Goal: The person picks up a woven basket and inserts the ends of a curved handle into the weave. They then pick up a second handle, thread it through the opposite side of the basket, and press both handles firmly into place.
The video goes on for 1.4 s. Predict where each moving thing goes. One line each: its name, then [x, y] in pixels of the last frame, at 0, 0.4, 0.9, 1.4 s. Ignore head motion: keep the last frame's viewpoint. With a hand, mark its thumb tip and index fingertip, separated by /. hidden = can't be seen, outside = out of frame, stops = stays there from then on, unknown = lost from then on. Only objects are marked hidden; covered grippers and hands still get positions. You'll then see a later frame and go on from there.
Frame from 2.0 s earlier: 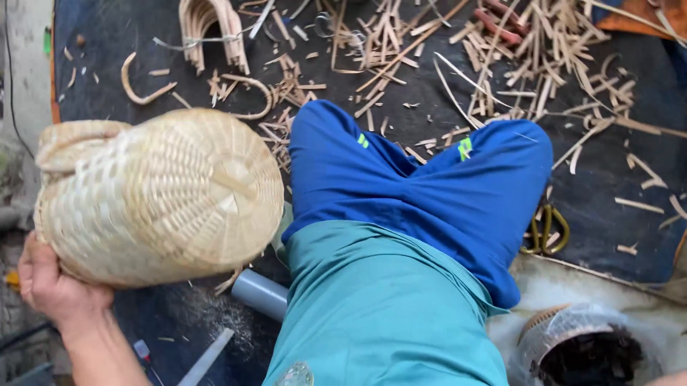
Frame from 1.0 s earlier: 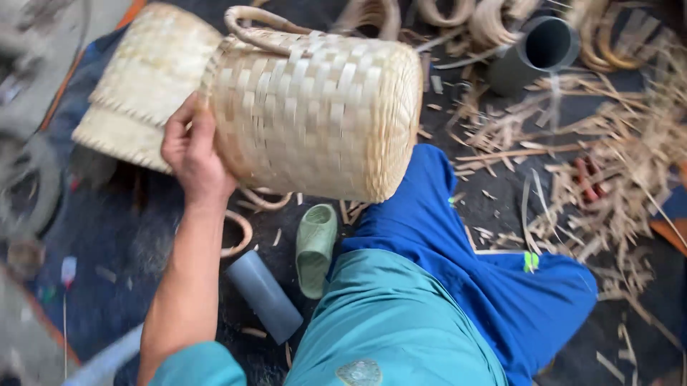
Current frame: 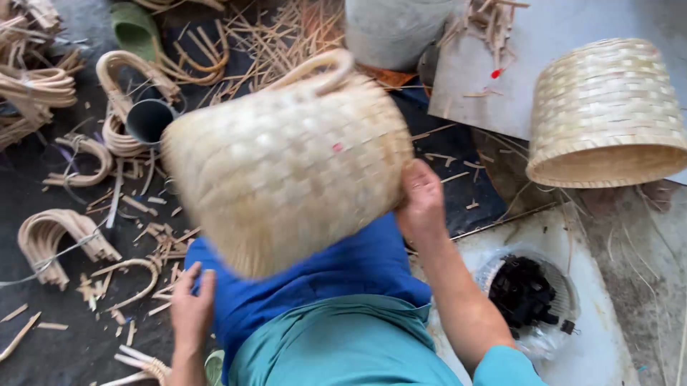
woven basket with two handles: [288, 172] [269, 163] [235, 72] outside
left hand: [209, 277]/[200, 266] [242, 288]/[214, 276] stops
right hand: [404, 172]/[388, 167] [332, 156]/[333, 162] [252, 108]/[262, 102] [226, 48]/[240, 44]

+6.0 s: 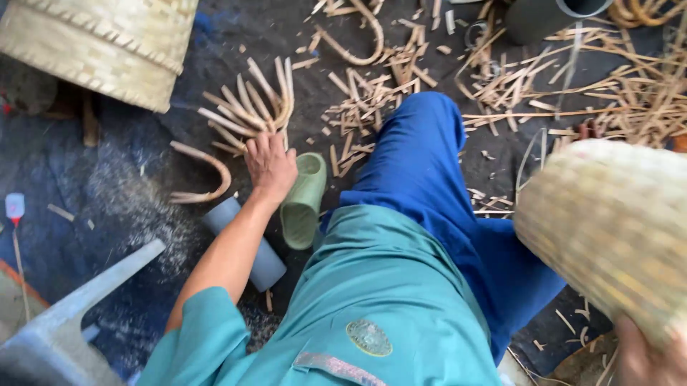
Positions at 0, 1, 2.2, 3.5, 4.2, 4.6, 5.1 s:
woven bamboo basket: [612, 231] [557, 142] [577, 244] [531, 257] [538, 253] [580, 302] [555, 334]
curved wrapped rattan handle: hidden hidden [509, 370] [630, 355] [605, 354] outside outside
curved wrapped rattan handle: hidden hidden outside [550, 385] stops
left hand: [296, 153]/[285, 139] [252, 153]/[250, 152] [547, 206]/[546, 197] [468, 193]/[477, 157] [502, 169]/[481, 173] [596, 210]/[559, 195] [629, 257]/[598, 236]
right hand: [619, 294]/[634, 298] [508, 214]/[521, 208] [490, 370]/outside [565, 350]/[585, 354] [574, 352]/[590, 343] outside outside

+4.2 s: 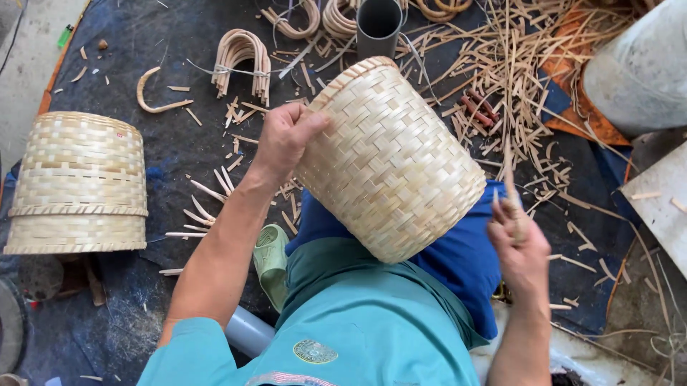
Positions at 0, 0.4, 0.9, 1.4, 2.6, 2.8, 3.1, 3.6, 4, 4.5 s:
woven bamboo basket: [389, 159] [393, 164] [408, 198] [394, 190] [390, 177] [384, 180] [385, 176] [397, 175] [401, 177] [402, 180]
curved wrapped rattan handle: [515, 214] [662, 227] [523, 128] [437, 87] [433, 86] [434, 74] [445, 57] [463, 59] [468, 60] [513, 74]
left hand: [322, 116]/[319, 127] [345, 102]/[335, 107] [405, 121]/[393, 122] [388, 155]/[387, 111] [370, 184]/[362, 152] [373, 196]/[368, 160] [377, 194]/[376, 159] [400, 189]/[388, 152] [410, 188]/[389, 159] [411, 192]/[389, 160]
right hand: [494, 226]/[504, 214] outside [540, 130]/[531, 98] [428, 102]/[422, 89] [420, 90]/[413, 86] [424, 79]/[416, 80] [445, 56]/[431, 63] [467, 56]/[448, 61] [469, 59]/[451, 64] [517, 66]/[511, 66]

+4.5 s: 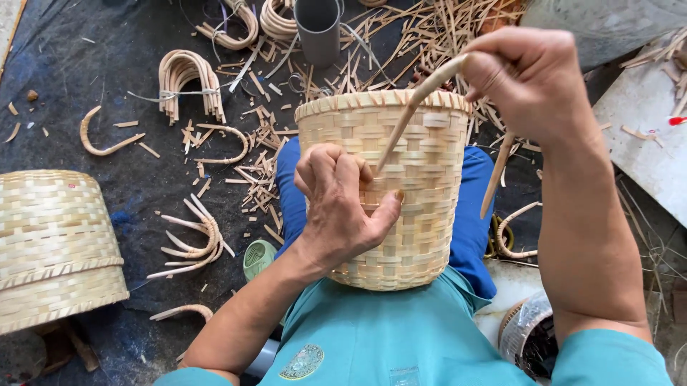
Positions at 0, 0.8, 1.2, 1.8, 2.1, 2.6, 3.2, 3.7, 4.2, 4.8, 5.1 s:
woven bamboo basket: [384, 191] [386, 197] [394, 204] [378, 226] [377, 203] [378, 200] [376, 193] [379, 196] [382, 202] stops
curved wrapped rattan handle: [470, 62] [440, 93] [424, 98] [402, 100] [390, 92] [388, 94] [398, 87] [397, 98] stops
left hand: [396, 201]/[366, 174] [397, 208]/[369, 182] [401, 209]/[372, 185] [384, 119]/[392, 87] [360, 85]/[368, 102] [370, 82]/[367, 112] [380, 76]/[387, 95] [386, 86]/[393, 106] [386, 89]/[385, 112] stops
right hand: [473, 54]/[467, 54] [417, 103]/[414, 94] [402, 112]/[397, 99] [452, 110]/[447, 100] [444, 159]/[438, 142] [418, 182]/[410, 163] [435, 171]/[425, 160] [415, 194]/[422, 180] [411, 198]/[426, 177] [419, 187]/[432, 178] [418, 191]/[429, 180]

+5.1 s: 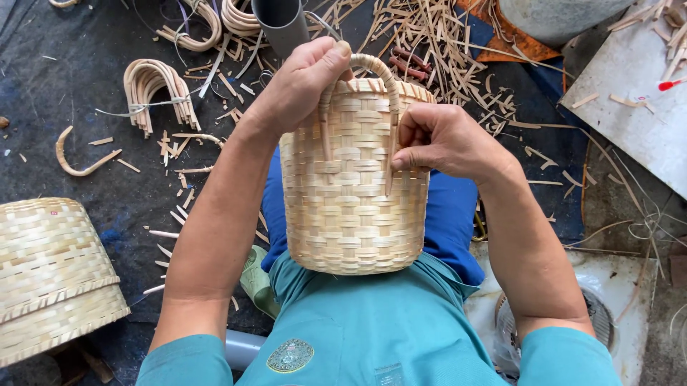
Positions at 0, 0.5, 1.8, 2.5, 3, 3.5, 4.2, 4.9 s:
woven bamboo basket: [356, 177] [356, 180] [365, 176] [363, 173] [364, 175] [374, 190] [387, 184] [389, 178]
curved wrapped rattan handle: [363, 62] [369, 67] [384, 62] [384, 59] [377, 54] [345, 62] [391, 71] [402, 66]
left hand: [345, 50]/[347, 76] [352, 54]/[356, 78] [362, 57]/[376, 64] [362, 56]/[372, 73] [347, 48]/[374, 76] [307, 47]/[362, 75] [361, 56]/[383, 83] [384, 48]/[386, 76]
right hand: [393, 162]/[404, 149] [391, 171]/[405, 154] [402, 89]/[407, 77] [404, 87]/[411, 72] [396, 77]/[402, 75] [360, 76]/[372, 70] [407, 98]/[421, 84] [415, 87]/[432, 99]

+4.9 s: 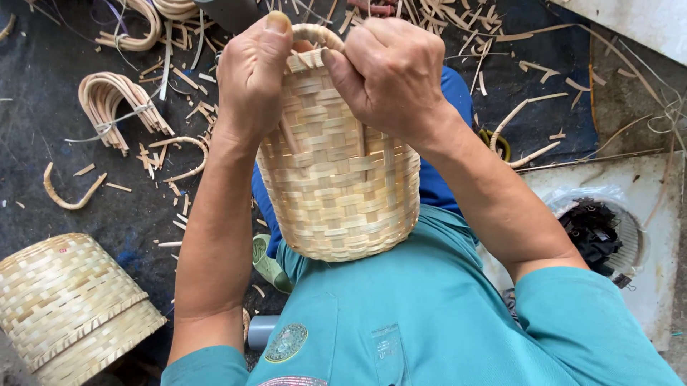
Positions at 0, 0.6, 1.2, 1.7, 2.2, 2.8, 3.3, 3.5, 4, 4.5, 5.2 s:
woven bamboo basket: [338, 159] [340, 170] [330, 168] [314, 156] [318, 165] [308, 159] [323, 160] [328, 160] [325, 171] [345, 162] [353, 152]
curved wrapped rattan handle: [311, 34] [330, 46] [326, 60] [302, 39] [298, 44] [286, 47] [303, 56] [314, 72] [300, 65] [316, 54] [314, 33]
left hand: [277, 21]/[305, 49] [305, 111]/[289, 54] [308, 126]/[272, 66] [318, 189]/[272, 159] [295, 110]/[265, 66] [331, 203]/[299, 189] [346, 193]/[310, 176] [352, 192]/[314, 177] [285, 136]/[246, 96] [297, 134]/[291, 65] [296, 108]/[297, 56]
right hand: [334, 53]/[358, 60] [296, 58]/[295, 54] [303, 78]/[305, 73] [285, 87]/[274, 70] [285, 78]/[273, 65] [269, 84]/[258, 80] [286, 96]/[276, 93] [294, 119]/[284, 113] [260, 58]/[263, 59] [338, 71]/[371, 72] [337, 50]/[355, 49]

